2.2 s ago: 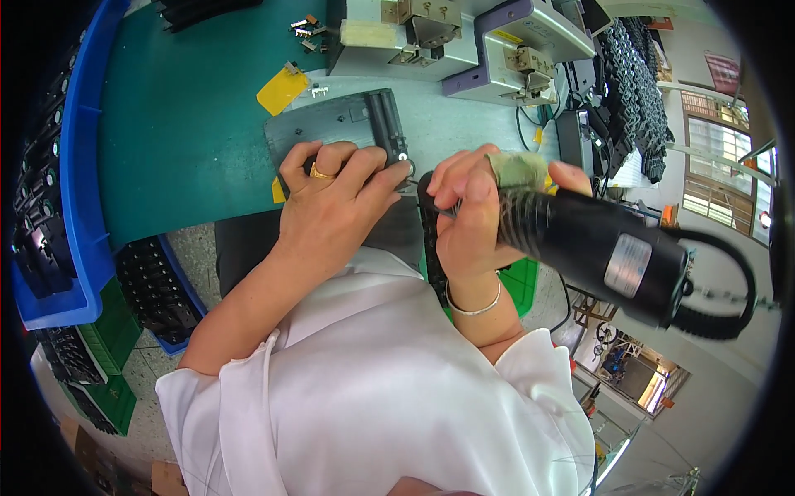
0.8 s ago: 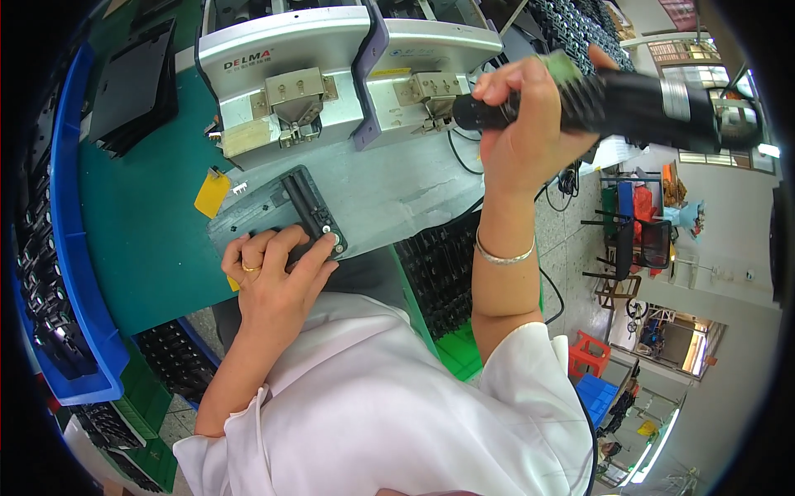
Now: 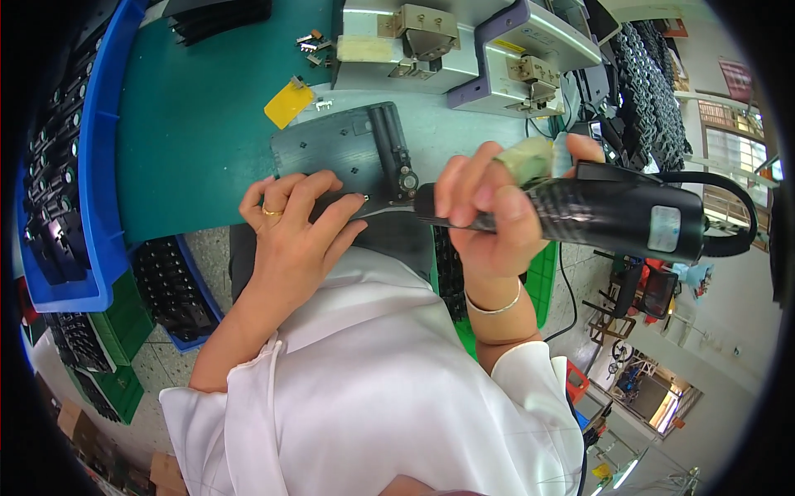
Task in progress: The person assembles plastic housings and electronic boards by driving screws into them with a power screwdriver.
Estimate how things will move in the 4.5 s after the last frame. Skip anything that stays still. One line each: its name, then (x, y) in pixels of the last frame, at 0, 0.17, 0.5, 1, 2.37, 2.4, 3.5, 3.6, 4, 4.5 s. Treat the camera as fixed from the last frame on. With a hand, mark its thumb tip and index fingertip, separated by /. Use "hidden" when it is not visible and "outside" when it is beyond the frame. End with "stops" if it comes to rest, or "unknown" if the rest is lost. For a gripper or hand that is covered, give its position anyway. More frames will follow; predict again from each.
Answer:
black electric screwdriver: (578, 211) (559, 209) (537, 205) (518, 227) (672, 180) (672, 178) (570, 211) (539, 220) (499, 220) (475, 234)
right hand: (512, 183)/(570, 119) (453, 186)/(521, 123) (411, 183)/(478, 120) (380, 192)/(442, 157) (649, 127)/(694, 137) (649, 125)/(693, 135) (520, 188)/(578, 119) (448, 202)/(507, 131) (399, 198)/(479, 117) (356, 212)/(442, 165)

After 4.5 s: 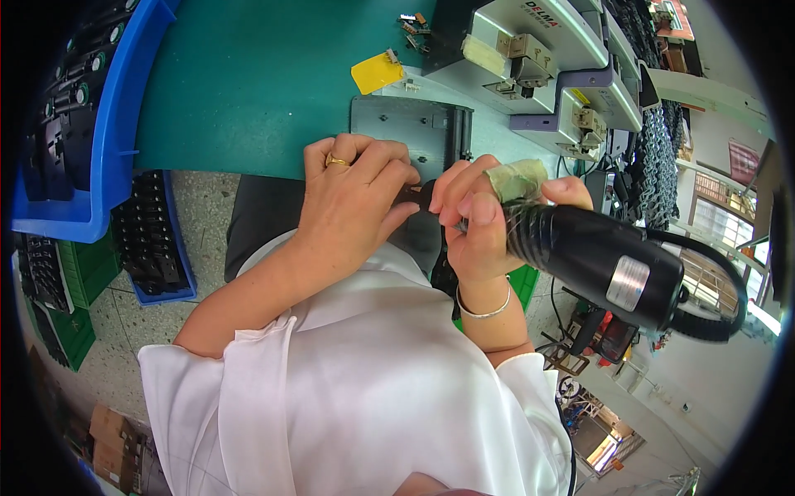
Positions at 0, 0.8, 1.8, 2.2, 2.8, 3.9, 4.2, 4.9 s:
black electric screwdriver: (565, 246) (629, 277) (607, 214) (613, 219) (614, 223) (660, 210) (668, 193) (675, 113)
black plastic housing plate: (407, 149) (356, 133) outside outside stops
left hand: (403, 211)/(409, 184) (327, 225)/(311, 110) outside unknown
right hand: (461, 201)/(546, 184) (625, 261)/(650, 235) (583, 183)/(608, 170) (593, 192)/(619, 174) (597, 196)/(619, 175) (663, 174)/(676, 158) (654, 130)/(681, 136) (605, 59)/(651, 47)

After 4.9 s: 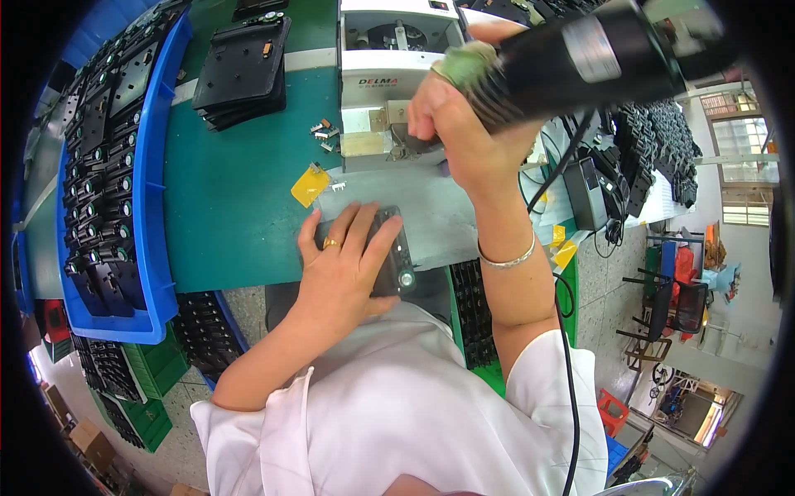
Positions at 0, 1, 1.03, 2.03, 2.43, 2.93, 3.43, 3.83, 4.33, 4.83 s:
black electric screwdriver: (540, 74) (533, 224) (532, 223) (523, 215) (566, 141) (555, 104) (562, 119) (557, 95) (559, 224) (532, 262)
black plastic housing plate: (363, 254) (357, 227) (357, 227) (363, 233) (361, 233) (361, 233) (358, 230) (357, 231) (358, 225) (357, 224)
left hand: (387, 299)/(396, 222) (390, 273)/(405, 260) (389, 273)/(405, 260) (402, 268)/(402, 261) (403, 263)/(405, 258) (401, 263)/(402, 262) (400, 261)/(400, 262) (398, 264)/(400, 262) (396, 257)/(405, 254) (395, 255)/(403, 255)
right hand: (426, 86)/(469, 29) (464, 211)/(506, 152) (464, 210)/(504, 153) (453, 202)/(499, 162) (506, 97)/(569, 66) (449, 86)/(510, 41) (465, 96)/(515, 44) (461, 67)/(503, 24) (515, 214)/(552, 150) (463, 251)/(507, 204)

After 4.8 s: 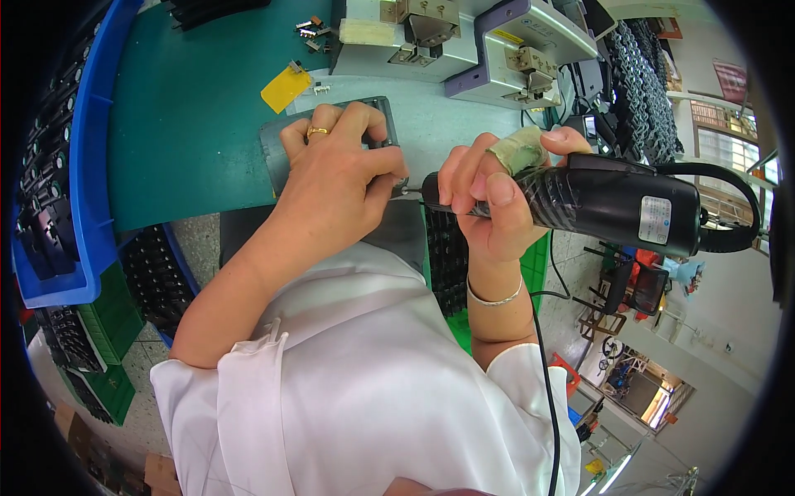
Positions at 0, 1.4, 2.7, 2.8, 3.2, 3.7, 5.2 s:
black electric screwdriver: (574, 198) (656, 199) (666, 123) (666, 139) (568, 189) (527, 179) (656, 151)
black plastic housing plate: (330, 149) (318, 167) (334, 157) (333, 157) (334, 154) (333, 157) (337, 144)
left hand: (381, 182)/(391, 181) (271, 267)/(271, 258) (314, 222)/(309, 197) (315, 221)/(308, 197) (336, 218)/(340, 199) (335, 219)/(342, 204) (345, 213)/(356, 182)
right hand: (493, 173)/(546, 129) (653, 167)/(673, 162) (632, 79)/(662, 77) (640, 96)/(669, 93) (491, 162)/(546, 107) (408, 164)/(469, 111) (624, 98)/(662, 106)

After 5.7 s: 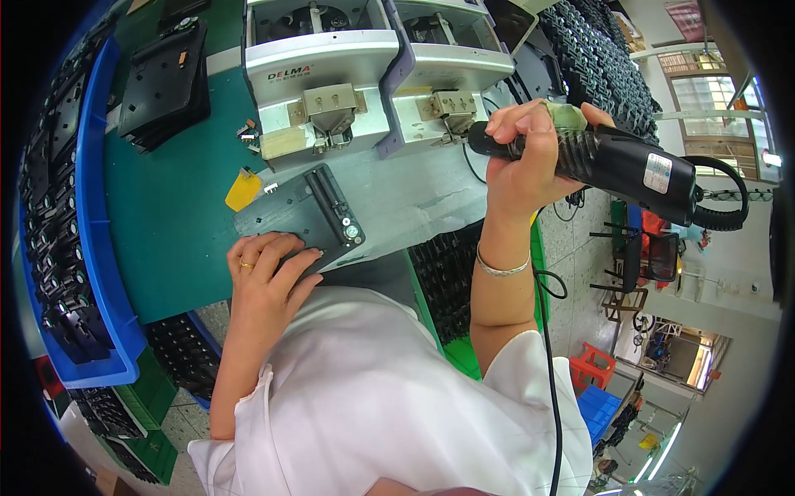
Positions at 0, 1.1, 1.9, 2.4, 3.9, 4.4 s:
black electric screwdriver: (590, 156) (407, 270) (377, 246) (469, 263) (512, 186) (520, 196)
black plastic housing plate: (299, 224) (302, 224) (301, 226) (290, 238) (161, 75) (161, 75)
left hand: (314, 281)/(312, 256) (313, 278)/(306, 255) (314, 278)/(300, 235) (292, 300)/(258, 241) unknown
right hand: (535, 112)/(588, 96) (313, 267)/(364, 195) (295, 247)/(324, 209) (395, 252)/(452, 199) (458, 181)/(486, 147) (480, 189)/(502, 145)

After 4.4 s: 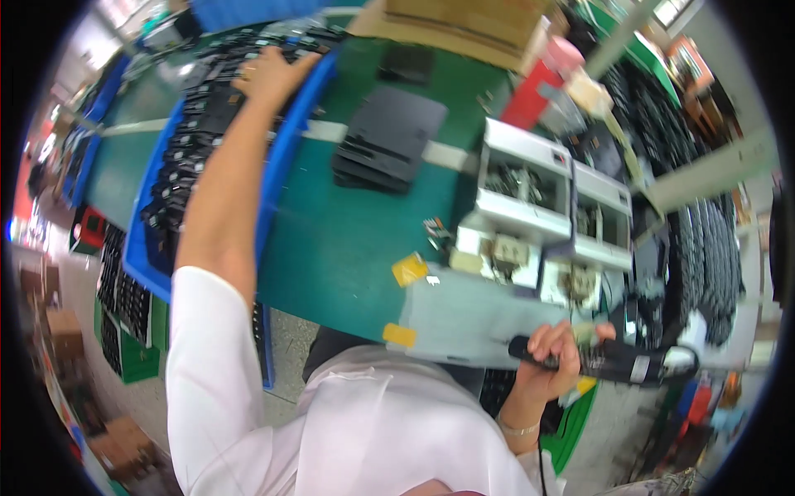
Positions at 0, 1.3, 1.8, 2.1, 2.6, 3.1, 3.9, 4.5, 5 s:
black electric screwdriver: (594, 358) (609, 262) (578, 353) (562, 355) (548, 361) (546, 358) (608, 301) (603, 326) (551, 383)
black plastic housing plate: (283, 69) (412, 332) (422, 315) stops
left hand: (317, 59)/(270, 53) (434, 372)/(460, 328) (438, 363)/(455, 334) (435, 357)/(451, 349) (432, 353)/(451, 349) (445, 356)/(454, 348) (453, 351)/(452, 349) (442, 342)/(453, 337) (449, 347)/(455, 345)
right hand: (571, 346)/(598, 320) (533, 230)/(577, 194) (545, 336)/(588, 302) (521, 337)/(557, 304) (495, 335)/(535, 310) (482, 331)/(524, 317) (562, 261)/(611, 242) (561, 295)/(607, 266) (508, 367)/(550, 333)

